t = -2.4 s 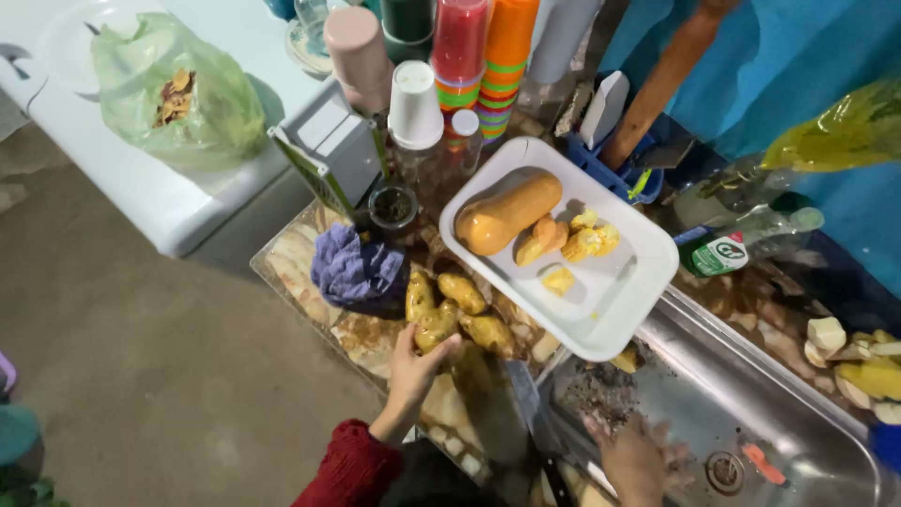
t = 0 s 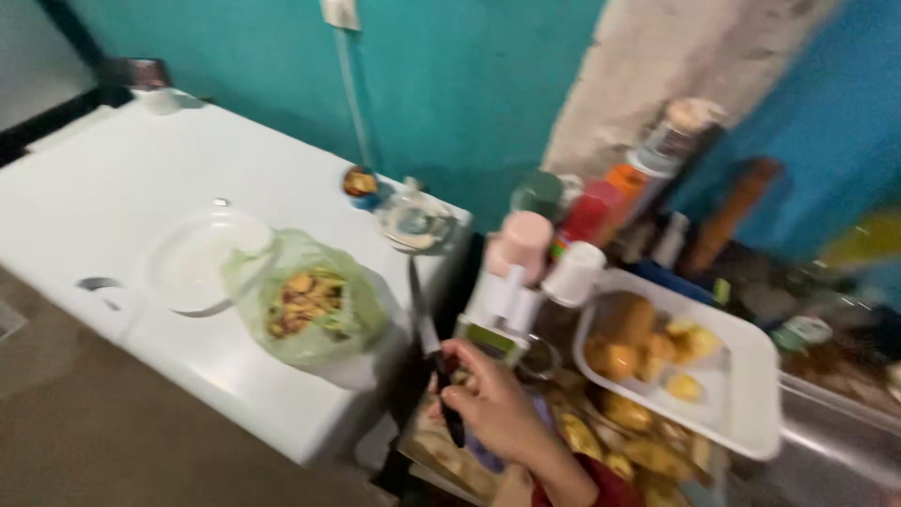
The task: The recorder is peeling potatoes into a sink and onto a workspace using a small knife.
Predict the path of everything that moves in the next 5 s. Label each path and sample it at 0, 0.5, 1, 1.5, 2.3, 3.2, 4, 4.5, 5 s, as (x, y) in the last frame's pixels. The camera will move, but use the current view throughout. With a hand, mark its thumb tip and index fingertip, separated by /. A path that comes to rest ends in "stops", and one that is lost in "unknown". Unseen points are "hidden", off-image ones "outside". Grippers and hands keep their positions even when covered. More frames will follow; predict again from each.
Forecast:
small black-handled knife: (432, 349) outside outside outside outside outside outside outside outside
left hand: (567, 505)/(542, 460) outside/(678, 505) outside outside outside outside outside outside outside
right hand: (445, 389)/(438, 361) outside outside outside outside outside outside outside outside

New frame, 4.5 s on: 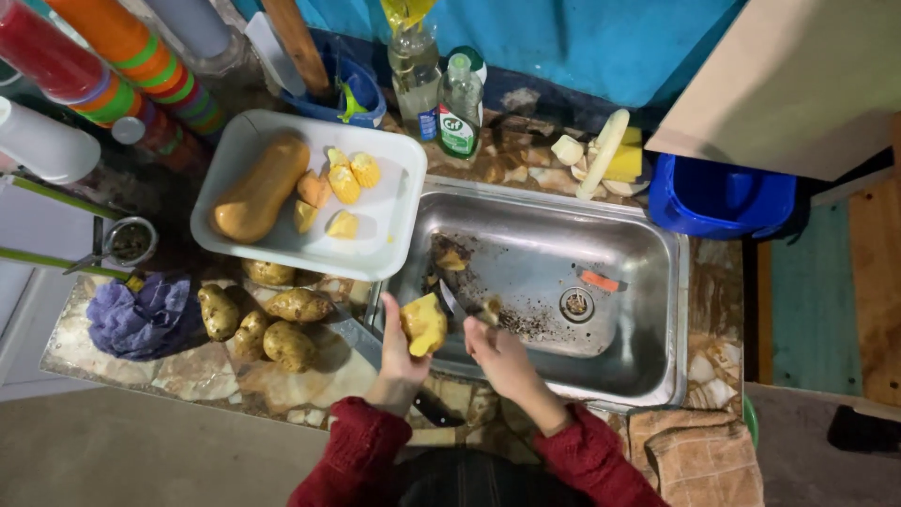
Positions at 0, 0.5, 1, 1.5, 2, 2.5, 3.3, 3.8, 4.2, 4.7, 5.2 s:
small black-handled knife: (463, 315) (468, 306) (471, 319) (464, 336) (452, 332) (454, 341) (475, 307) (476, 325) (481, 322) (476, 330) (466, 347)
yellow-fleshed potato: (424, 324) (438, 337) (441, 335) (443, 320) (444, 317) (444, 315) (442, 336) (447, 333) (454, 333) (451, 327) (453, 317)
left hand: (386, 298)/(424, 302) (410, 301)/(454, 310) (414, 297)/(458, 312) (412, 293)/(449, 299) (407, 299)/(445, 299) (401, 306)/(440, 300) (417, 302)/(454, 317) (427, 300)/(460, 315) (434, 300)/(466, 315) (429, 299)/(464, 315) (427, 298)/(462, 302)
right hand: (465, 329)/(477, 353) (437, 387)/(479, 309) (437, 377)/(489, 336) (439, 361)/(481, 347) (436, 353)/(474, 350) (436, 351)/(473, 362) (445, 383)/(486, 324) (446, 369)/(496, 342) (454, 369)/(501, 344) (445, 374)/(490, 347) (452, 358)/(485, 358)

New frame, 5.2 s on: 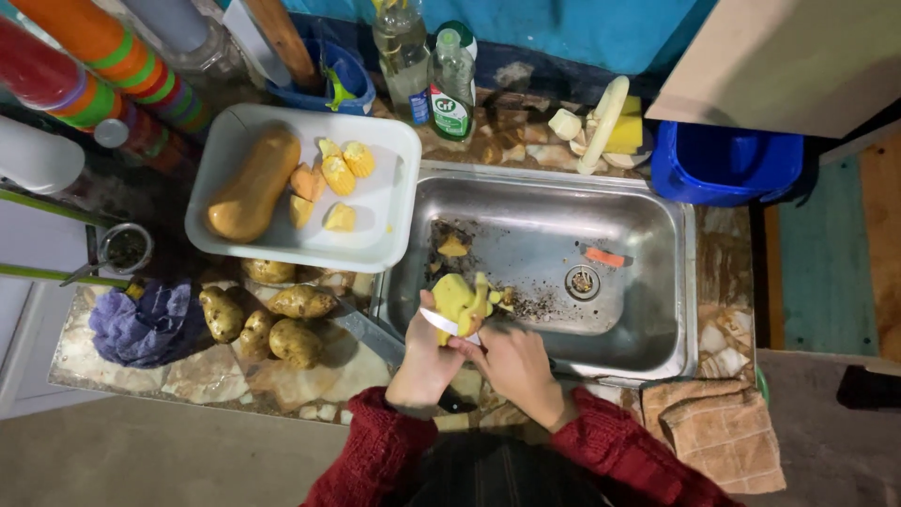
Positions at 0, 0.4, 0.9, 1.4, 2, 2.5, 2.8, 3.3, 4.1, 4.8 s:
small black-handled knife: (467, 335) (488, 306) (487, 302) (488, 310) (489, 318) (482, 334) (483, 322) (475, 336) stops
yellow-fleshed potato: (453, 306) (445, 318) (459, 333) (462, 337) (463, 337) (461, 331) (460, 324) stops
left hand: (426, 288)/(461, 290) (416, 300)/(447, 306) (436, 303)/(476, 315) (445, 309)/(479, 315) (452, 318)/(472, 315) (442, 310)/(473, 312) (445, 304)/(474, 307) (441, 309)/(472, 313) (461, 330)/(470, 315) (449, 313)/(469, 303)
right hand: (453, 348)/(487, 346) (461, 341)/(494, 334) (459, 380)/(494, 318) (460, 385)/(506, 334) (462, 379)/(512, 338) (464, 363)/(505, 352) (451, 376)/(502, 354) (458, 356)/(495, 344) (458, 364)/(496, 348) (453, 354)/(495, 354)

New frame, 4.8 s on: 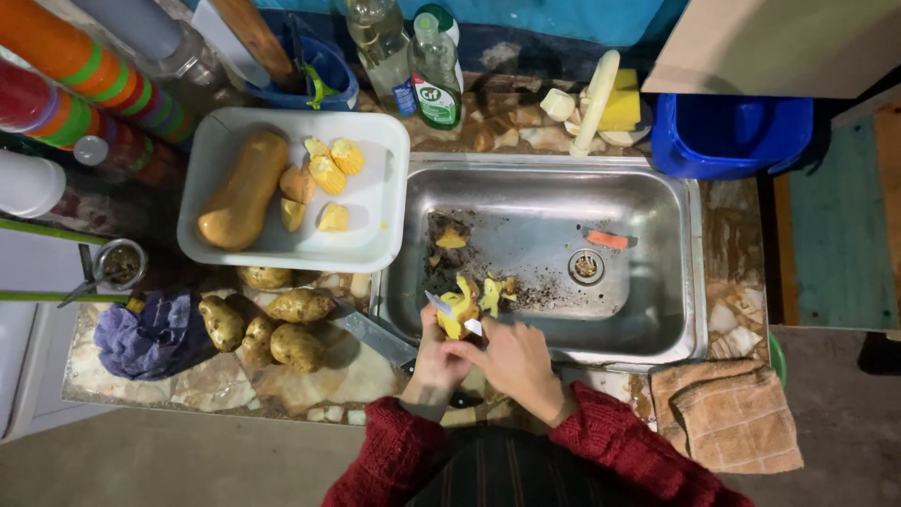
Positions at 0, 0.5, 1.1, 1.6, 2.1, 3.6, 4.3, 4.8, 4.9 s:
small black-handled knife: (470, 324) (463, 322) (466, 308) (477, 297) (478, 287) (469, 312) (467, 289) (459, 317) (454, 323)
yellow-fleshed potato: (453, 315) (434, 311) (440, 329) (452, 324) (453, 317) (434, 318) stops
left hand: (443, 307)/(462, 295) (410, 300)/(444, 302) (420, 314)/(446, 297) (432, 308)/(462, 303) (433, 305)/(451, 285) (412, 303)/(426, 290) (414, 299)/(445, 297) (415, 299)/(442, 291) (413, 298)/(439, 287)
right hand: (447, 349)/(491, 346) (451, 327)/(474, 341) (445, 324)/(470, 324) (463, 308)/(489, 314) (443, 352)/(500, 284) (465, 298)/(479, 307) (429, 353)/(481, 293) (436, 345)/(479, 332) (436, 345)/(477, 339)

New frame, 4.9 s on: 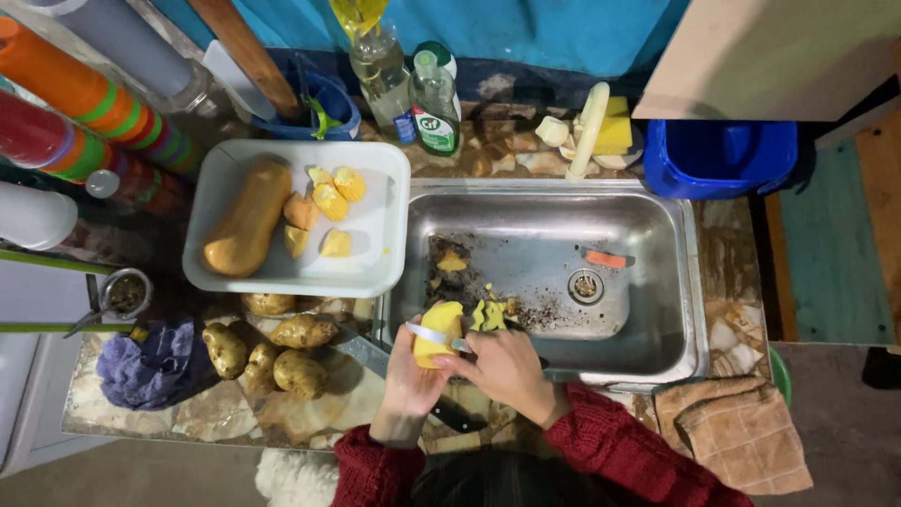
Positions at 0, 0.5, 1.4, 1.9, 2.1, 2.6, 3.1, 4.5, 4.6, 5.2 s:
small black-handled knife: (456, 344) (469, 343) (469, 312) (474, 311) (475, 312) (479, 329) (480, 342) (475, 322) (477, 324) (482, 342)
yellow-fleshed potato: (438, 334) (448, 337) (445, 342) (453, 343) (457, 343) (459, 329) (457, 336) (454, 358) stops
left hand: (415, 319)/(441, 308) (427, 326)/(453, 322) (429, 326)/(453, 324) (439, 325)/(463, 326) (444, 323)/(468, 324) (445, 317)/(464, 312) (438, 323)/(454, 309) (437, 335)/(467, 335) (440, 336)/(468, 337) (441, 331)/(469, 329)
right hand: (438, 365)/(479, 359) (450, 360)/(485, 363) (441, 389)/(485, 311) (444, 389)/(491, 306) (446, 388)/(492, 304) (457, 368)/(501, 349) (466, 355)/(500, 360) (461, 397)/(494, 336) (463, 397)/(496, 340) (464, 381)/(498, 363)

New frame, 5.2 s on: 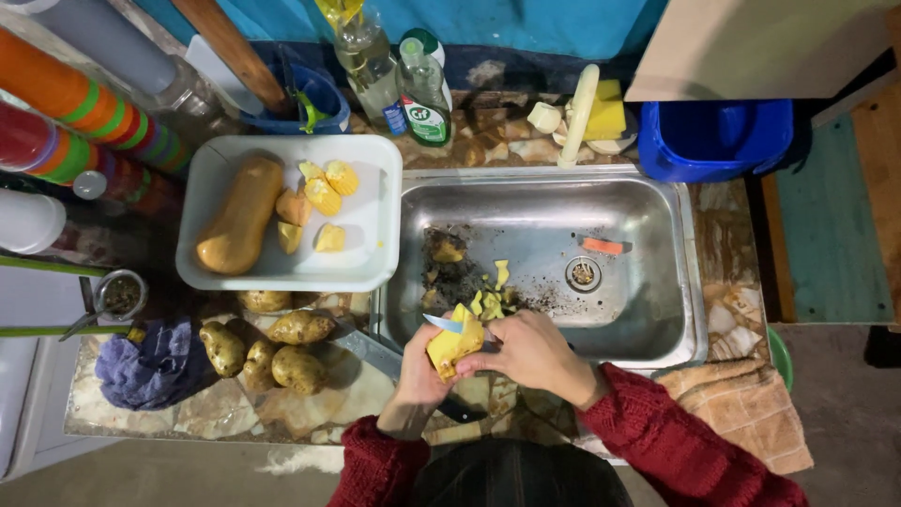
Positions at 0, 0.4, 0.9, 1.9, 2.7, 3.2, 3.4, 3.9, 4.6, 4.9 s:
small black-handled knife: (477, 332) (475, 319) (470, 334) (468, 311) (473, 312) (474, 314) (475, 312) (470, 325) (467, 325) (461, 337)
yellow-fleshed potato: (453, 345) (449, 330) (449, 324) (442, 329) (447, 331) (447, 332) (448, 330) (447, 332) (444, 328) (440, 325)
left hand: (437, 323)/(465, 320) (431, 313)/(453, 303) (427, 319)/(445, 308) (421, 313)/(447, 310) (426, 311)/(456, 307) (427, 310)/(457, 308) (426, 312)/(458, 311) (428, 310)/(452, 302) (419, 318)/(442, 310) (419, 321)/(439, 315)
right hand: (459, 372)/(494, 353) (447, 377)/(494, 346) (445, 359)/(487, 359) (438, 381)/(483, 326) (436, 382)/(488, 325) (437, 379)/(489, 328) (437, 379)/(490, 327) (444, 378)/(492, 344) (439, 368)/(483, 325) (442, 364)/(480, 342)

